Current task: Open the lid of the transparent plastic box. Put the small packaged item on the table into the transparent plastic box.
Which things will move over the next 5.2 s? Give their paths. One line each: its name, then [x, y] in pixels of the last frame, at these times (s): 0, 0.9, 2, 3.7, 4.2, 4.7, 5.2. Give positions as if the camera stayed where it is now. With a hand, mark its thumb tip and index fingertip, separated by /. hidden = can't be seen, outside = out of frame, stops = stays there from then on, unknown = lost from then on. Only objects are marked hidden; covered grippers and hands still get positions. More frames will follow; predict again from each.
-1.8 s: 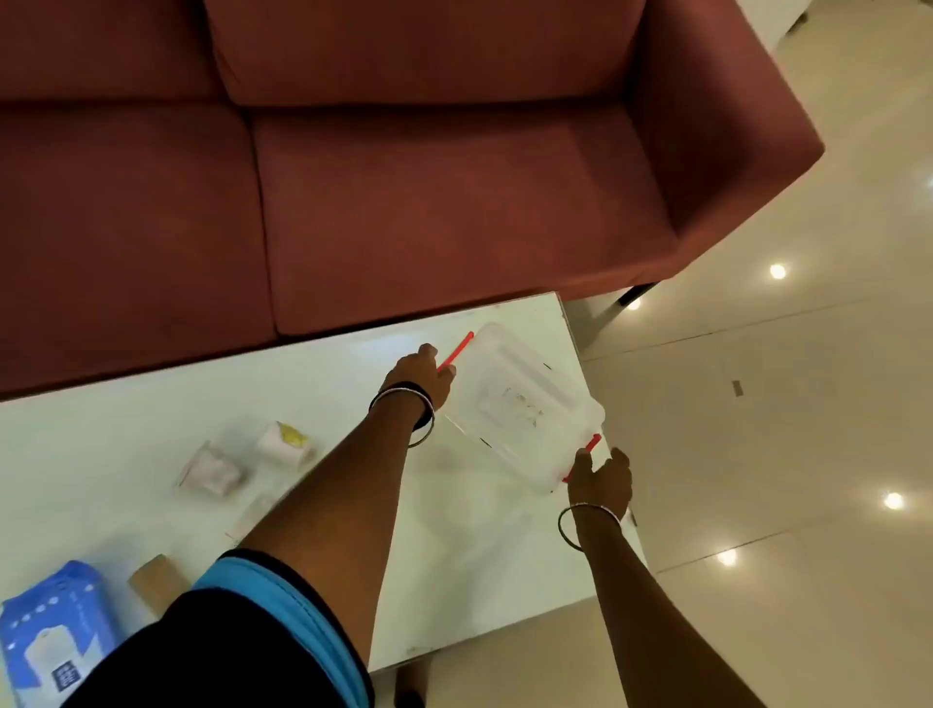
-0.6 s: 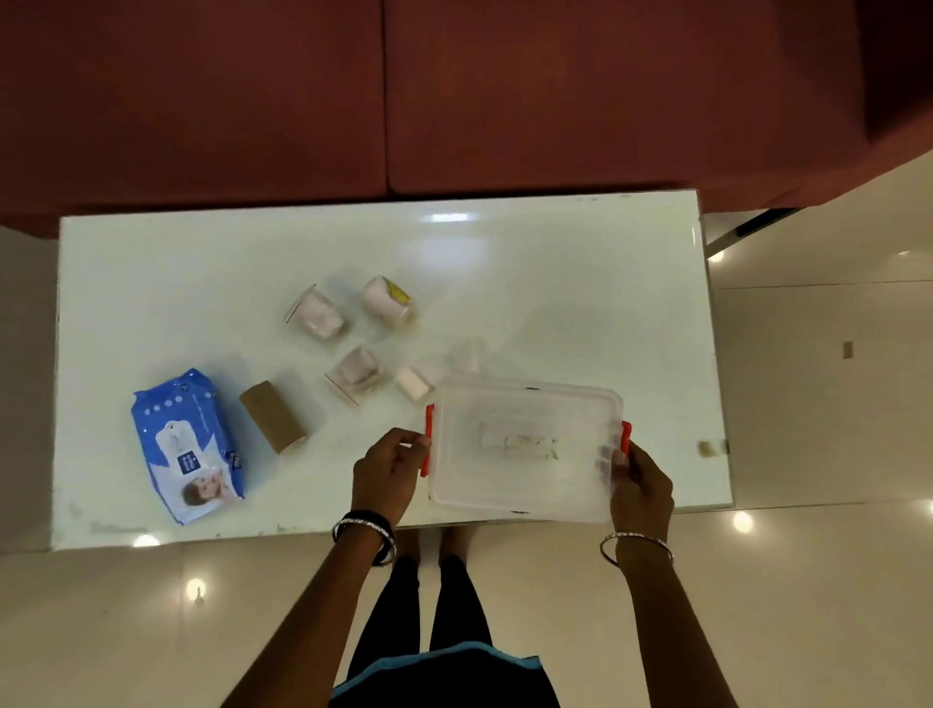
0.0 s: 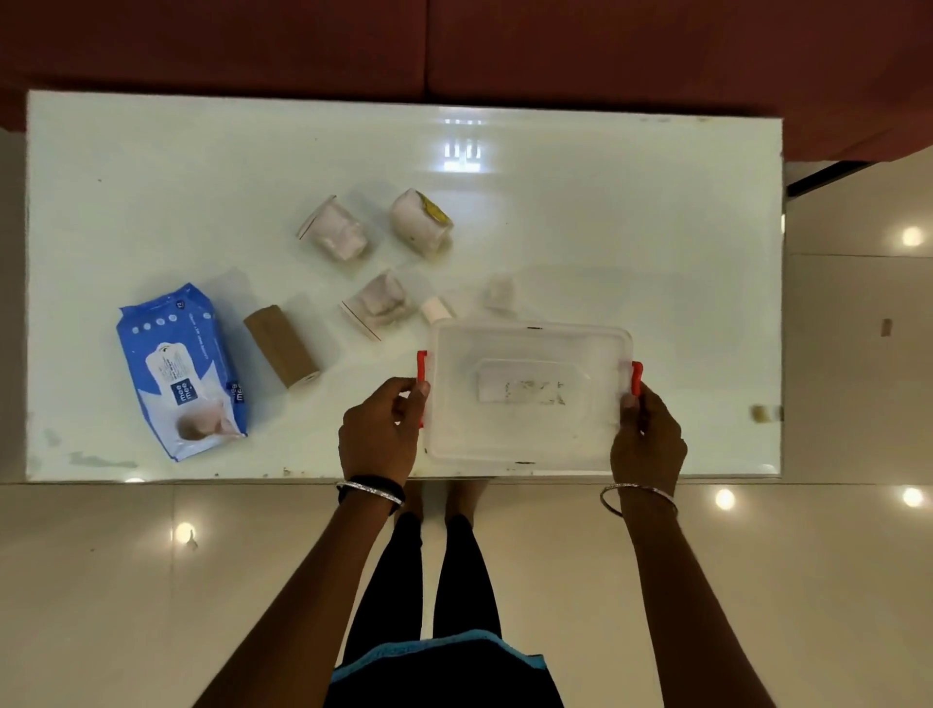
transparent plastic lid: [528, 393] [526, 398] [540, 400] hidden hidden [675, 291] [675, 291]
left hand: [420, 380]/[416, 384] [409, 391]/[428, 398] [420, 384]/[433, 406] [415, 394]/[436, 397] [412, 393]/[431, 404] [391, 367]/[406, 369] [369, 296]/[351, 271]
right hand: [632, 399]/[636, 381] [650, 396]/[625, 410] [418, 430]/[427, 367] unknown

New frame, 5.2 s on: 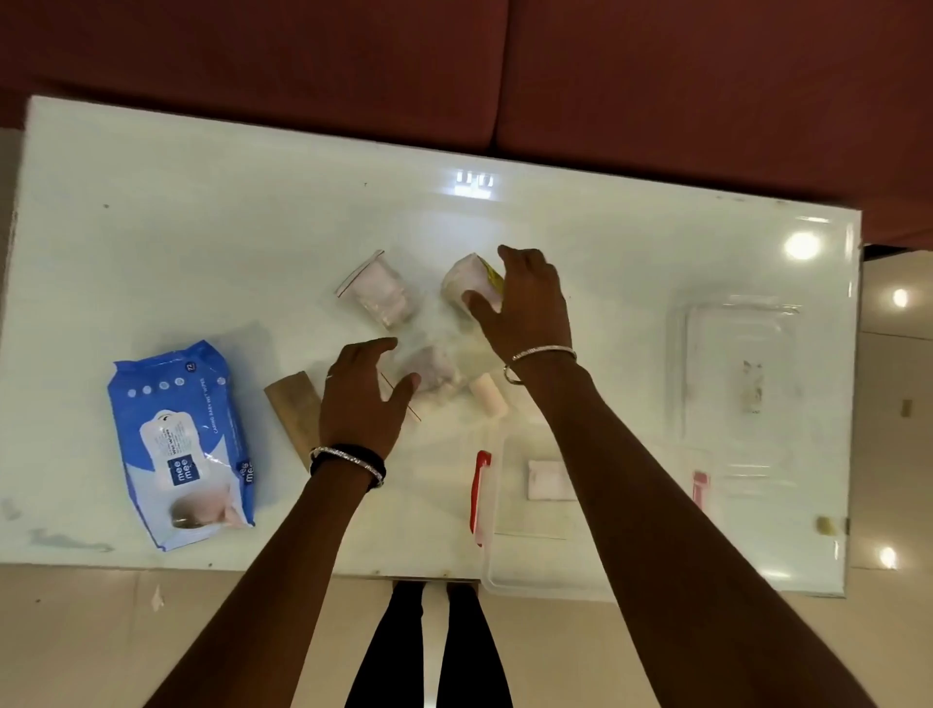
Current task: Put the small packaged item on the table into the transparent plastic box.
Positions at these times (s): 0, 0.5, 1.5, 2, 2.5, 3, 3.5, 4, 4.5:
white roll with yellow label: [472, 283] [540, 292] [521, 460] [527, 469] stops
small zip bag with white roll: [424, 375] [423, 374] [452, 473] [525, 541] [587, 468] [564, 466] stops
small zip bag with white roll: [376, 289] [376, 289] [376, 289] [376, 289] [376, 289] [376, 289] [376, 289] [375, 279] [430, 336]
left hand: [416, 375]/[396, 342] [430, 383]/[410, 349] [477, 483]/[454, 455] [527, 571]/[532, 525] [503, 513]/[491, 445] [489, 490]/[481, 454] [361, 405]/[368, 390] [305, 445]/[307, 432] [325, 405]/[279, 401]
right hand: [475, 294]/[501, 254] [518, 306]/[554, 292] [504, 473]/[542, 457] [538, 576]/[540, 538] [587, 482]/[599, 474] [560, 467]/[579, 455] [543, 374]/[552, 378] [361, 289]/[396, 248] [381, 346]/[441, 329]

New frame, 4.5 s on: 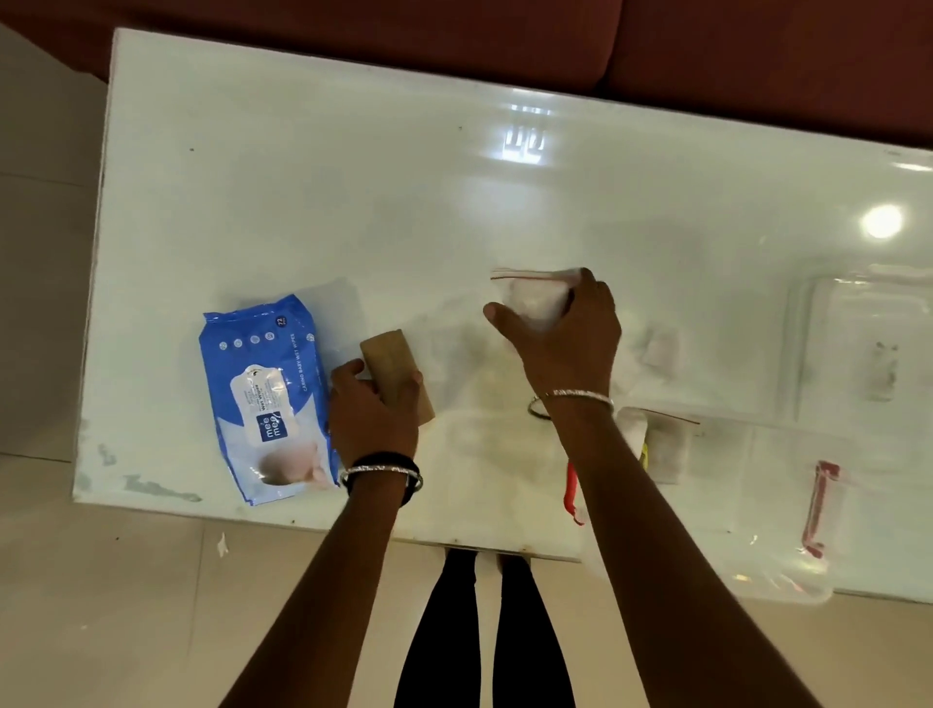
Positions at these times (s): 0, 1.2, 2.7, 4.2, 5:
small zip bag with white roll: [535, 298] [720, 450] [744, 462] stops
brown paper-wrapped roll: [397, 377] [626, 506] [630, 515] [637, 518] [637, 518]
white gauze bandage roll: [585, 368] [585, 368] [585, 368] [590, 336] [584, 343]
left hand: [415, 368]/[366, 362] [660, 513]/[647, 499] [599, 529]/[596, 461] [602, 346]/[591, 329] [561, 335]/[566, 326]
right hand: [486, 306]/[547, 291] [731, 445]/[747, 437] [651, 508]/[679, 501] [624, 318]/[617, 293] [599, 360]/[595, 322]

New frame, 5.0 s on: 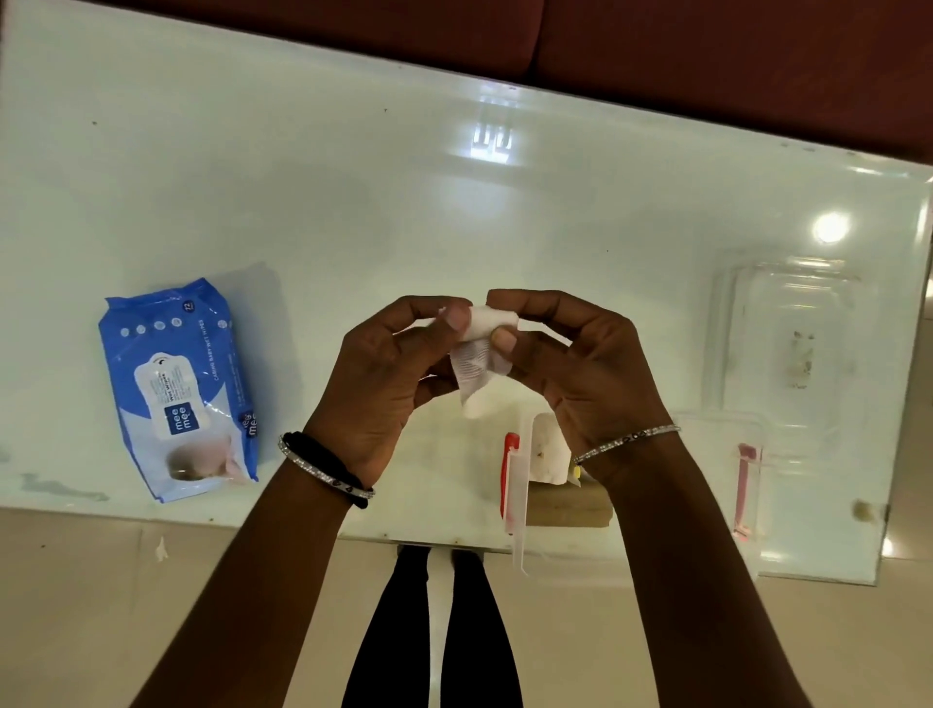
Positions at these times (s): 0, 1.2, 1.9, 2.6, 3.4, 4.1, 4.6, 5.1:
white gauze bandage roll: [484, 324] [482, 382] [475, 392] [479, 415] [535, 477] [663, 507] [629, 498] hidden
left hand: [453, 314]/[471, 308] [470, 400]/[475, 353] [467, 403]/[472, 365] [464, 404]/[470, 389] [537, 475]/[523, 445] [536, 480]/[503, 465] [537, 479]/[504, 477] [327, 478]/[333, 477]
right hand: [502, 342]/[498, 303] [504, 396]/[501, 360] [513, 387]/[498, 359] [494, 441]/[498, 391] [556, 509]/[555, 474] [652, 510]/[670, 502] [610, 514]/[639, 503] [428, 422]/[437, 429]

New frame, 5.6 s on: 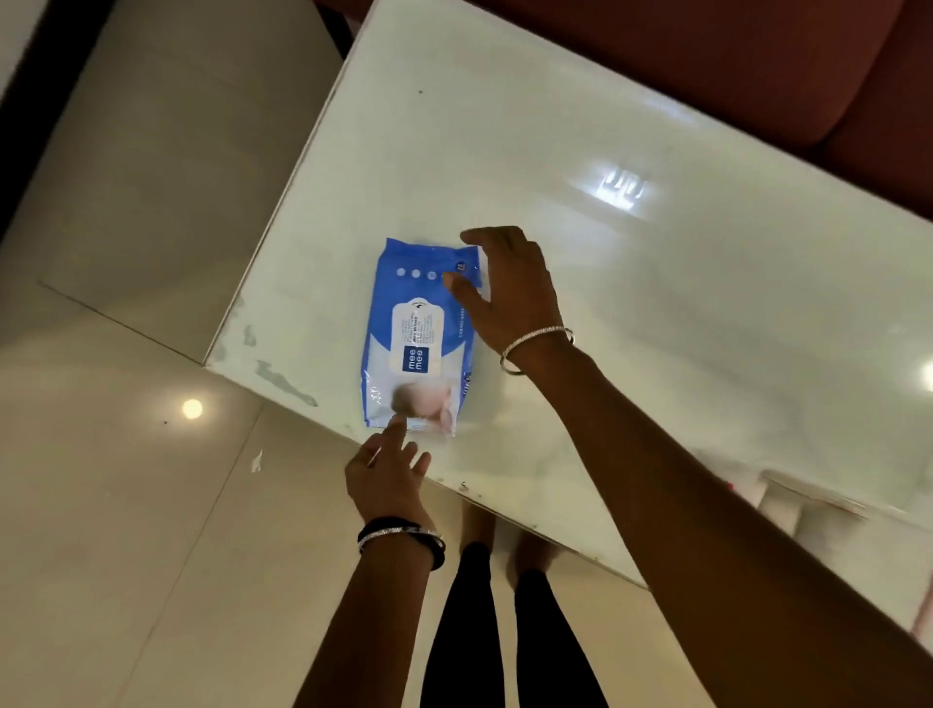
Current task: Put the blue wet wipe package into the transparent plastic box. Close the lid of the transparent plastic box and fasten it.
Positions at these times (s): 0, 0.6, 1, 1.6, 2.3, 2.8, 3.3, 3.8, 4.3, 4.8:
blue wet wipe package: [420, 337] [434, 364] [547, 432] [899, 600] [844, 568] [804, 550] [815, 559] stops
left hand: [405, 414]/[403, 428] [428, 418]/[414, 403] [519, 459]/[497, 418] [865, 592]/[814, 571] [857, 595]/[858, 498] [785, 600]/[806, 513] outside outside outside [922, 515]/[918, 422]
right hand: [452, 275]/[466, 241] [476, 332]/[497, 329] [630, 441]/[648, 436] outside [881, 599]/[877, 590] [862, 608]/[910, 588] outside outside outside outside

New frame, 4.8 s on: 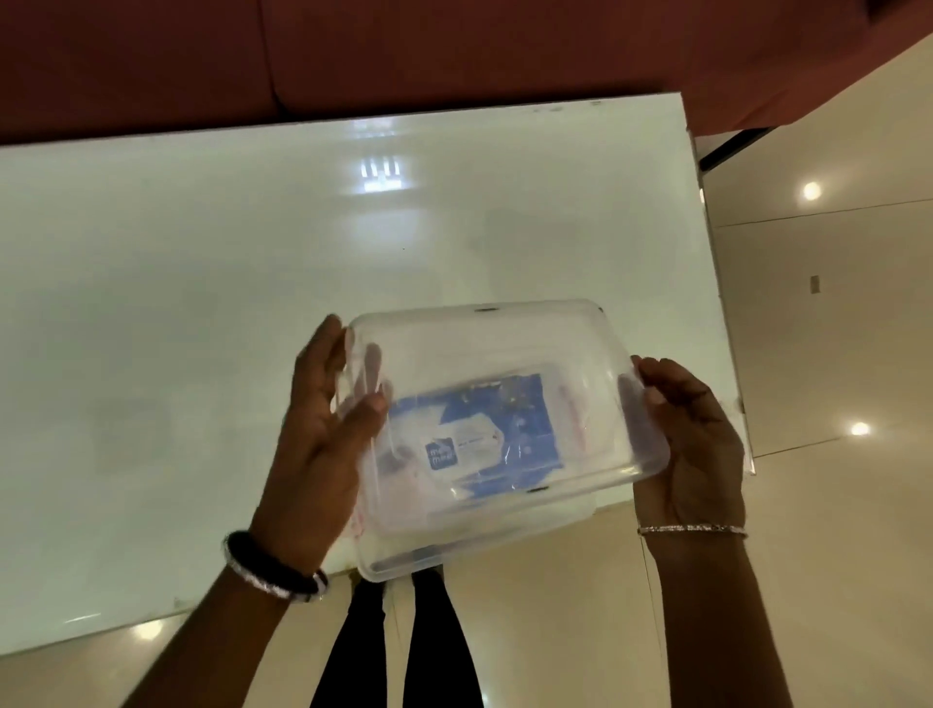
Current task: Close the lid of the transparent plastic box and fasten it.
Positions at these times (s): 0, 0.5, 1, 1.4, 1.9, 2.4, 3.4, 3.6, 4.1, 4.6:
transparent plastic box with red latches: [469, 461] [469, 461] [462, 470] [447, 477] [288, 449] [287, 424] [295, 422] [293, 393] [292, 350] [237, 365]
transparent plastic lid: [499, 431] [459, 473] [464, 467] [447, 475] [287, 448] [287, 423] [295, 420] [293, 392] [293, 348] [240, 361]
blue wet wipe package: [466, 447] [466, 447] [466, 447] [441, 458] [293, 431] [288, 413] [291, 412] [286, 386] [285, 344] [229, 360]
left hand: [375, 404]/[348, 324] [349, 481]/[311, 412] [360, 486]/[336, 473] [348, 491]/[335, 477] [160, 474]/[168, 453] [178, 435]/[122, 416] [169, 433]/[144, 428] [170, 409]/[132, 392] [166, 368]/[121, 325] [85, 499]/[87, 446]
right hand: [644, 394]/[646, 366] [588, 466]/[604, 431] [577, 472]/[594, 429] [559, 489]/[567, 438] [430, 413]/[421, 433] [408, 394]/[411, 404] [432, 393]/[439, 368] [426, 361]/[436, 333] [422, 326]/[439, 297] [382, 458]/[426, 429]

